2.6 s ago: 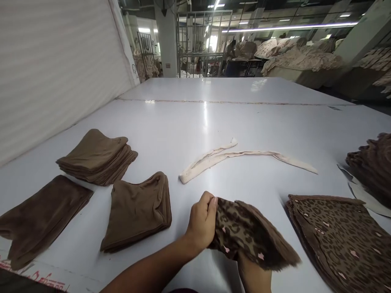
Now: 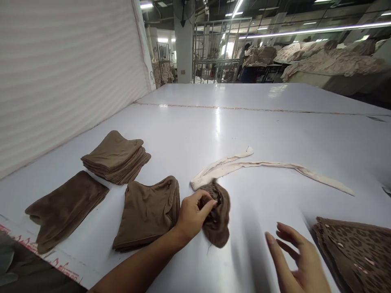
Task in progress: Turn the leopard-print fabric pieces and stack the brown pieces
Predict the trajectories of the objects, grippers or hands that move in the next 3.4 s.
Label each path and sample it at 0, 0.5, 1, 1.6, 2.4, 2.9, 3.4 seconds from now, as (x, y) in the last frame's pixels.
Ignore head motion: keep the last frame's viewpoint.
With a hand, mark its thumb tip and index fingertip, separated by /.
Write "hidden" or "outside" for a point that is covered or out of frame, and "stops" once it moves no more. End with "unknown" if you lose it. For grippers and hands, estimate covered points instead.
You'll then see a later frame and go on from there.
leopard-print fabric piece with brown lining: (216, 213) (236, 240) (231, 244) (257, 277) (244, 268) (242, 248) (255, 264)
left hand: (215, 203)/(215, 205) (237, 225)/(229, 233) (233, 222)/(233, 230) (242, 251)/(234, 274) (241, 237)/(236, 247) (239, 253)/(232, 243) (243, 290)/outside
right hand: (262, 236)/(265, 227) (245, 228)/(244, 227) (239, 241)/(232, 228) (274, 236)/(263, 227) (250, 282)/(243, 257) (251, 240)/(248, 243) (268, 225)/(263, 243)

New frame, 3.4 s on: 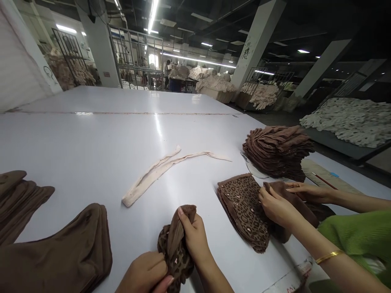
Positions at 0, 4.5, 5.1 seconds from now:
leopard-print fabric piece with brown lining: (177, 246) (172, 234) (175, 220)
left hand: (169, 277)/(165, 292) (159, 265)/(151, 272) (156, 232)/(154, 233)

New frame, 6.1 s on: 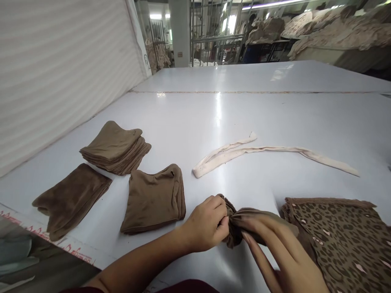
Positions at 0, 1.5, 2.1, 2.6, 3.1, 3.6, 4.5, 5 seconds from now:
leopard-print fabric piece with brown lining: (250, 224) (235, 239) (239, 246) (243, 253) (240, 226) (251, 243) (241, 248) (243, 252)
right hand: (248, 238)/(242, 218) (232, 242)/(238, 234) unknown

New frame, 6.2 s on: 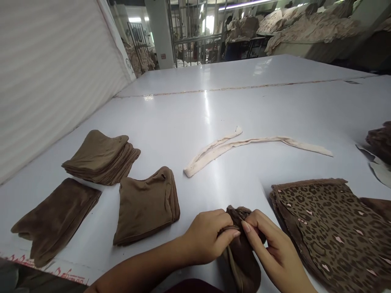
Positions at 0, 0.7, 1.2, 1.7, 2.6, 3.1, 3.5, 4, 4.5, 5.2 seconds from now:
leopard-print fabric piece with brown lining: (241, 248) (234, 223) (235, 229) (240, 232) (238, 224) (249, 247) (244, 256) (240, 243) (240, 243) (241, 233)
left hand: (237, 230)/(231, 238) (228, 214)/(228, 229) (228, 213)/(221, 219) (221, 207)/(219, 223) (228, 198)/(230, 207) (243, 228)/(234, 231) (236, 224)/(235, 237) (240, 222)/(230, 218) (228, 211)/(232, 215) (254, 249)/(241, 224)
right hand: (245, 226)/(249, 241) (235, 222)/(240, 227) (237, 227)/(232, 233) unknown

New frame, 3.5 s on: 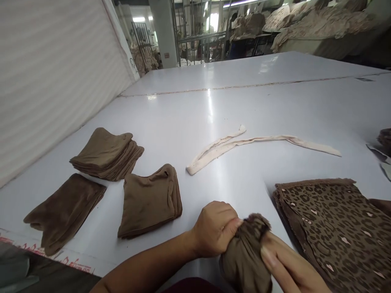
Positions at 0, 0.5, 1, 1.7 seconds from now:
leopard-print fabric piece with brown lining: (246, 252) (241, 239) (241, 240) (243, 230)
left hand: (238, 221)/(236, 234) (242, 219)/(232, 215) (230, 208)/(234, 213) (255, 245)/(243, 221)

